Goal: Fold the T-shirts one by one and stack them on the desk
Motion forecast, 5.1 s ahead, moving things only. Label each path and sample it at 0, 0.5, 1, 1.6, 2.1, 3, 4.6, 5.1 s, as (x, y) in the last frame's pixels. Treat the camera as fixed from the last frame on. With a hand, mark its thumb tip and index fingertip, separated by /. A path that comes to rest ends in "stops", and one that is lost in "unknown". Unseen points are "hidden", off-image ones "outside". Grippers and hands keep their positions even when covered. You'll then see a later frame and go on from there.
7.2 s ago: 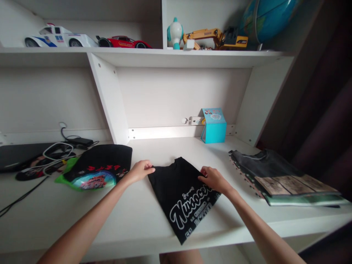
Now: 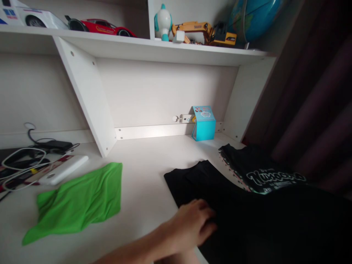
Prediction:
black T-shirt with red and blue print: (247, 220) (223, 213) (173, 204) (189, 188) (182, 176) (187, 180) (174, 186) (174, 186)
left hand: (217, 232)/(215, 222) (160, 161)/(161, 161) (144, 169)/(143, 164) (156, 170)/(154, 161) (159, 155)/(157, 150) (174, 197)/(177, 198) (103, 204)/(105, 196) unknown

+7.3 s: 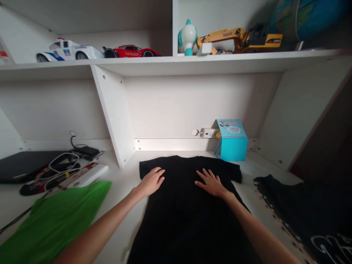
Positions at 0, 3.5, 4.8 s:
black T-shirt with red and blue print: (190, 211) (194, 204) (188, 195)
left hand: (163, 178)/(165, 171) (168, 154)/(169, 151) (165, 160)/(165, 157)

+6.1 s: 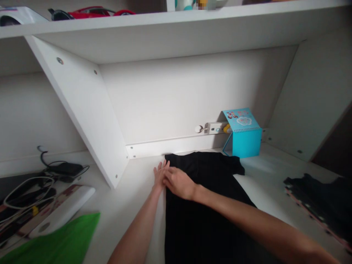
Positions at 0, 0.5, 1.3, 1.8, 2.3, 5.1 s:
black T-shirt with red and blue print: (206, 214) (219, 237) (218, 246) (217, 242) (219, 252) (200, 262)
left hand: (171, 169)/(170, 162) (169, 170)/(166, 164) (185, 190)/(184, 179) (186, 190)/(184, 179) (185, 189)/(186, 179) (179, 177)/(178, 168)
right hand: (166, 183)/(164, 176) outside (230, 172)/(229, 165) unknown

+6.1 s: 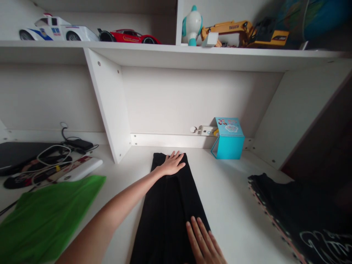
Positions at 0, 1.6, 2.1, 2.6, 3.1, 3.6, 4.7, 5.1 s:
black T-shirt with red and blue print: (171, 207) (175, 223) (178, 201) (178, 201) (178, 201) (178, 201) (179, 201) (173, 198)
left hand: (185, 165)/(184, 156) outside/(146, 261) (159, 171)/(162, 169) (158, 170)/(159, 167) (157, 169)/(154, 168) (157, 172)/(155, 170) (157, 170)/(154, 168) (149, 186)/(157, 182)

